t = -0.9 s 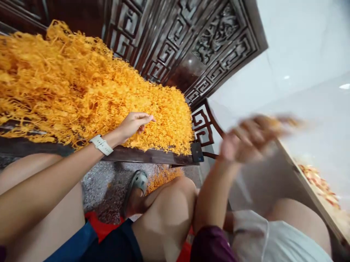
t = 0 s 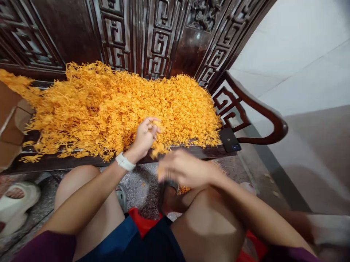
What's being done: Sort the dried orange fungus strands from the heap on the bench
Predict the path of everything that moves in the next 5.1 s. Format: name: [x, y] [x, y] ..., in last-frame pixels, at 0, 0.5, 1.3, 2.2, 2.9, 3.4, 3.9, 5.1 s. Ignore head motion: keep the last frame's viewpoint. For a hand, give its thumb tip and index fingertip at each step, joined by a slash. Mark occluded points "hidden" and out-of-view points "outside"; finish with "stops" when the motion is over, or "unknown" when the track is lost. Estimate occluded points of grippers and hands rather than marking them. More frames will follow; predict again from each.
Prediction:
branched orange fungus sprig: [157, 140] [159, 127] [145, 126] [165, 133] [161, 135] [141, 120] [158, 130] [151, 125]
left hand: [157, 123]/[156, 117] [159, 123]/[158, 112] [151, 112]/[144, 99] [164, 126]/[161, 135] [164, 123]/[166, 128] [133, 99]/[138, 103] [164, 123]/[161, 128] [149, 122]/[148, 128]
right hand: [157, 184]/[158, 188] [178, 119]/[176, 120] [175, 158]/[172, 155] [169, 128]/[170, 128] [166, 128]/[168, 131] [166, 145]/[163, 144] unknown

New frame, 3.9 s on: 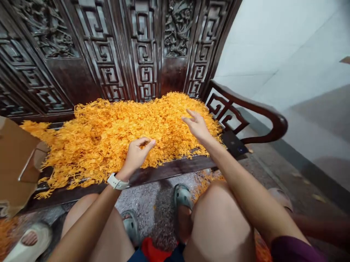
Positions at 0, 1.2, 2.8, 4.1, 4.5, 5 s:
branched orange fungus sprig: [153, 148] [146, 145] [123, 141] [145, 148] [142, 144] [145, 135]
left hand: [157, 140]/[156, 146] [144, 141]/[144, 147] [95, 124]/[102, 127] [144, 133]/[150, 138] [139, 131]/[141, 135] [145, 133]/[144, 140]

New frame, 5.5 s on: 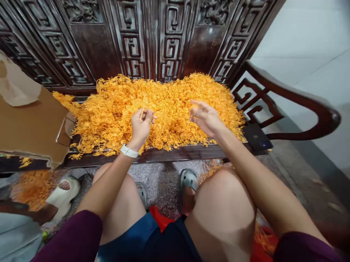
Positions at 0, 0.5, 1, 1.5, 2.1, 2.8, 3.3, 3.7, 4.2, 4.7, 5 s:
branched orange fungus sprig: [150, 114] [164, 121] [171, 126] [169, 125] [148, 115] [163, 125] [143, 112] [154, 116] [143, 108] [159, 118] [161, 123]
left hand: [154, 108]/[152, 115] [170, 121]/[163, 122] [175, 129]/[174, 124] [172, 126]/[171, 122] [153, 112]/[147, 108] [169, 118]/[163, 117] [147, 102]/[141, 102] [160, 113]/[155, 109] [141, 104]/[139, 98] [153, 109]/[156, 104] [155, 109]/[161, 106]
right hand: [194, 106]/[197, 108] [179, 115]/[178, 119] [178, 120]/[185, 120] [197, 96]/[208, 102] [210, 99]/[203, 117] [172, 133]/[174, 136] [161, 149]/[160, 154] [160, 129]/[163, 119] [166, 140]/[159, 144] [192, 107]/[195, 109] [200, 105]/[200, 108]

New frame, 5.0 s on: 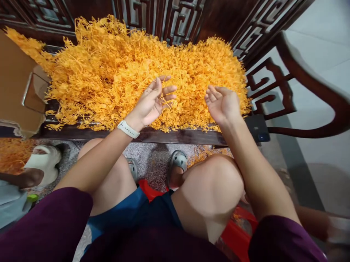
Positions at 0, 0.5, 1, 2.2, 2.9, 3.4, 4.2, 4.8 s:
branched orange fungus sprig: [165, 99] [169, 99] [138, 79] [152, 89] [208, 98] [207, 102] [259, 233] [136, 92]
left hand: [159, 78]/[167, 75] [161, 80]/[166, 77] [129, 61]/[133, 59] [145, 70]/[151, 66] [205, 88]/[205, 89] [227, 110]/[218, 111] [263, 231]/[244, 206] [140, 72]/[130, 71]
right hand: [217, 81]/[215, 86] [178, 99]/[184, 103] [163, 193]/[165, 203] [215, 85]/[206, 93] [257, 71]/[229, 86] [262, 105]/[244, 120] outside [99, 207]/[100, 209]

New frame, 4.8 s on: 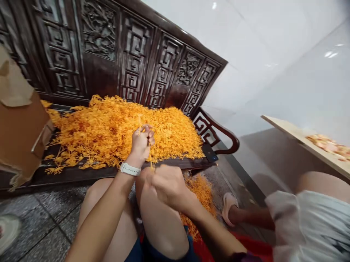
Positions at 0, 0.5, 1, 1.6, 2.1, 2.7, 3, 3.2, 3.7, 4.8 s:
branched orange fungus sprig: [147, 135] [133, 122] [144, 125] [156, 131] [156, 129] [148, 129] [158, 133] [154, 133] [155, 130] [209, 197]
left hand: [149, 126]/[145, 126] [137, 117]/[138, 118] [145, 120]/[146, 124] [161, 126]/[160, 128] [156, 127]/[157, 131] [147, 122]/[147, 123] [158, 127]/[157, 129] [156, 128]/[156, 130] [157, 126]/[158, 129] [168, 165]/[166, 164]
right hand: [148, 192]/[143, 200] [182, 132]/[173, 135] [157, 162]/[156, 168] [178, 137]/[173, 136] [168, 157]/[168, 165] [167, 135]/[166, 136] [163, 135]/[164, 133] [164, 138]/[163, 142] [186, 148]/[172, 159] [207, 192]/[207, 194]

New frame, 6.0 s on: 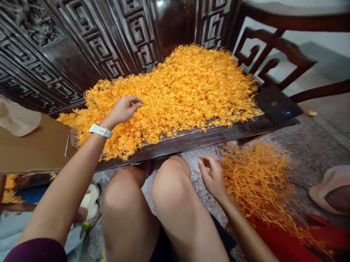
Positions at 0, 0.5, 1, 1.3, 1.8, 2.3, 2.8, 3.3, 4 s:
bushy orange fungus sprig: hidden [139, 115] [132, 91] outside [182, 83] [163, 102] [166, 107] [167, 107] [185, 112]
left hand: [143, 106]/[144, 106] [135, 117]/[138, 114] [126, 80]/[125, 84] [95, 3]/[108, 28] [183, 93]/[182, 102] [152, 85]/[157, 96] [161, 105]/[160, 115] [162, 106]/[162, 114] [181, 118]/[181, 123]
right hand: [199, 161]/[198, 161] [199, 201]/[194, 194] [187, 176]/[191, 177] [166, 141]/[171, 138] [185, 95]/[194, 90] [207, 117]/[211, 111] [221, 96]/[225, 99] [225, 89]/[219, 87] [183, 96]/[190, 80]

